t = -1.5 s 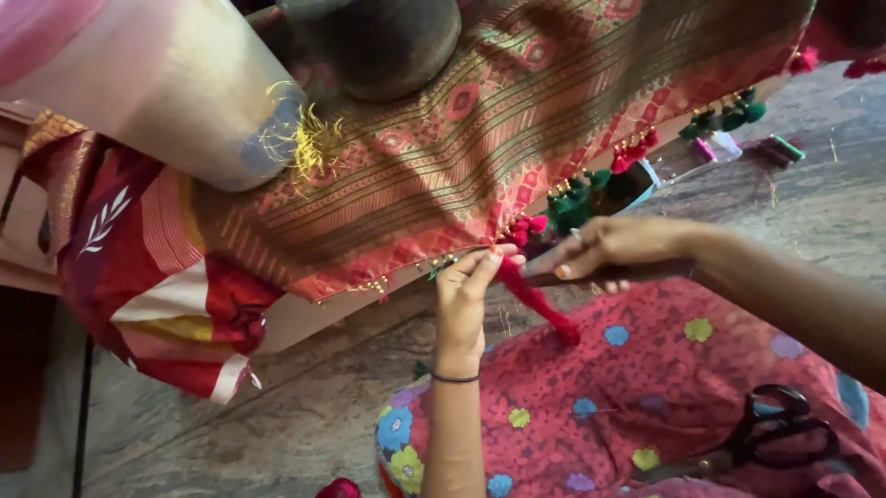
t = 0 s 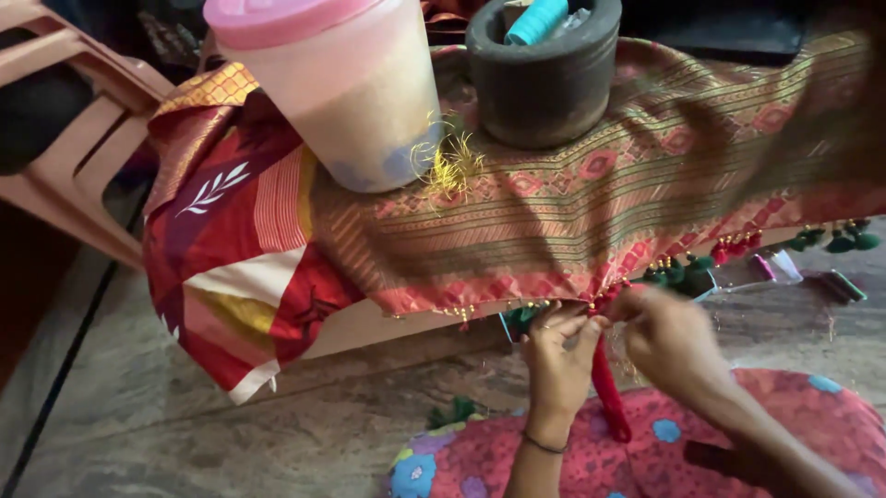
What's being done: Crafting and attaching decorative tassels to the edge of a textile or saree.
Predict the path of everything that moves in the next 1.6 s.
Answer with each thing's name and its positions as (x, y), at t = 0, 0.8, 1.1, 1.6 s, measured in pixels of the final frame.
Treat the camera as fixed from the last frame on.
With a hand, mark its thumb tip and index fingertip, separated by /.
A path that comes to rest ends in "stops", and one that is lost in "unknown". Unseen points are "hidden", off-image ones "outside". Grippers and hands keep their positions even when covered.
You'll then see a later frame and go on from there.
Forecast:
single gold thread strand: hidden (537, 182) (577, 209) (623, 214)
right hand: (627, 329)/(607, 315) (557, 185)/(560, 176) (600, 221)/(598, 218) (625, 188)/(621, 183)

